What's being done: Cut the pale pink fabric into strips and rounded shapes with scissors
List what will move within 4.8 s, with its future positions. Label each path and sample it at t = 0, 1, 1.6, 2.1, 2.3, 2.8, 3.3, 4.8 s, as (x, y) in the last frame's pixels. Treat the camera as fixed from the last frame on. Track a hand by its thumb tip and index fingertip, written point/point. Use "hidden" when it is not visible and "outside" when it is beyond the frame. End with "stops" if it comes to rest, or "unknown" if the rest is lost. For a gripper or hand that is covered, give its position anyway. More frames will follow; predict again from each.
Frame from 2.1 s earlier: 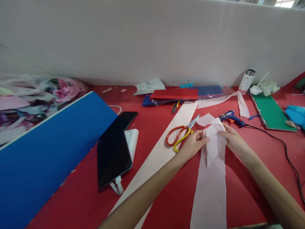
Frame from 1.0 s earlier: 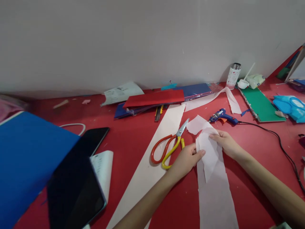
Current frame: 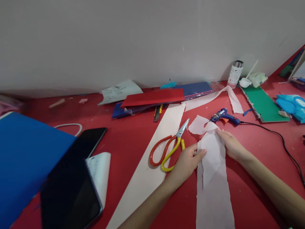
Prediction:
scissors with red and yellow handles: (172, 142) (172, 142) (176, 142) (172, 143) (176, 147) (184, 154) (184, 154) (189, 153)
petal-shaped pale pink fabric piece: (211, 155) (210, 152) (210, 149) (212, 144) (214, 143) (214, 143) stops
left hand: (209, 150)/(204, 157) (205, 149)/(198, 154) (173, 149)/(166, 148) (169, 153)/(171, 142) (171, 152)/(174, 143) (177, 159)/(180, 147) (176, 159)/(180, 149) (186, 158)/(187, 147)
right hand: (215, 128)/(209, 136) (210, 144)/(211, 149) (213, 141)/(220, 146) (215, 139)/(222, 144) (217, 137)/(223, 143) (217, 136)/(219, 142) (217, 136)/(217, 141) (219, 135)/(217, 141)

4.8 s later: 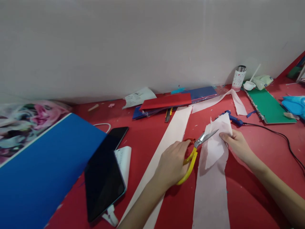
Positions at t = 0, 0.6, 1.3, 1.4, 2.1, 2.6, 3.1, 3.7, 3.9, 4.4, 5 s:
wide pale pink fabric strip: (212, 181) (208, 181) (205, 180) (205, 180) (205, 180) (205, 180) (204, 178) (204, 180) (204, 180) (207, 179) (207, 180)

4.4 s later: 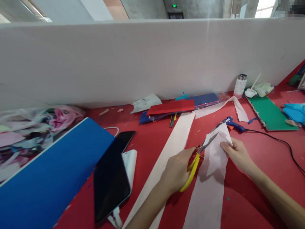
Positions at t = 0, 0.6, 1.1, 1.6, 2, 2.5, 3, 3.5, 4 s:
wide pale pink fabric strip: (209, 184) (209, 185) (210, 185) (209, 185) (210, 185) (215, 184) stops

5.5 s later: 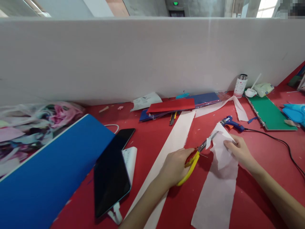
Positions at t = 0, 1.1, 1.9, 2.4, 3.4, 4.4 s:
left hand: (193, 158)/(196, 157) (195, 158)/(197, 148) (194, 158)/(197, 148) (193, 161)/(196, 149) (194, 158)/(197, 150) (193, 160)/(197, 152)
right hand: (224, 143)/(227, 147) (221, 145)/(222, 149) stops

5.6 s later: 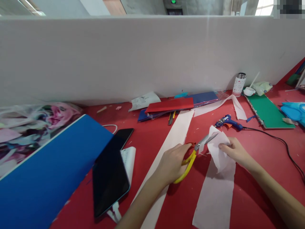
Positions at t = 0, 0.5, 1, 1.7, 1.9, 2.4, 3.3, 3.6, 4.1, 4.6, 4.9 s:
wide pale pink fabric strip: (218, 182) (218, 183) (218, 184) (218, 185) (218, 185) (218, 186) stops
petal-shaped pale pink fabric piece: (219, 150) (217, 152) (217, 153) (217, 153) (218, 152) (217, 154) (215, 157) stops
left hand: (189, 157)/(193, 148) (190, 157)/(193, 148) (188, 158)/(193, 149) (190, 157)/(192, 153) (189, 157)/(191, 154) (188, 158)/(192, 149) (189, 158)/(194, 150) (191, 158)/(192, 155) stops
right hand: (220, 147)/(225, 150) (219, 149)/(223, 152) (219, 149)/(222, 151) (219, 148)/(222, 151) (219, 148)/(223, 151) (219, 149)/(225, 151) (218, 154)/(223, 155) stops

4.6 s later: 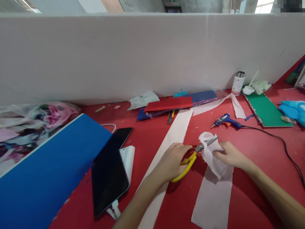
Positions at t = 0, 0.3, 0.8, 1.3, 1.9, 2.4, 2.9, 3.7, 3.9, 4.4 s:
scissors with red and yellow handles: (194, 153) (194, 152) (183, 138) (184, 143) (173, 151) stops
wide pale pink fabric strip: (217, 186) (217, 186) (216, 186) (216, 185) (214, 189) (228, 177) (230, 157) (232, 164) (237, 165) (236, 164)
petal-shaped pale pink fabric piece: (213, 157) (214, 157) (215, 153) (215, 153) (209, 161) (197, 151) (202, 152) (209, 154) stops
left hand: (188, 159)/(193, 152) (188, 157)/(192, 155) (185, 143)/(183, 139) (181, 144)/(181, 143) (200, 154)/(202, 155) (179, 140)/(180, 144) unknown
right hand: (216, 154)/(224, 154) (216, 153)/(225, 153) (217, 150)/(223, 152) (216, 148)/(221, 152) (209, 154)/(214, 157) (215, 158)/(223, 161) (241, 153)/(248, 154) unknown

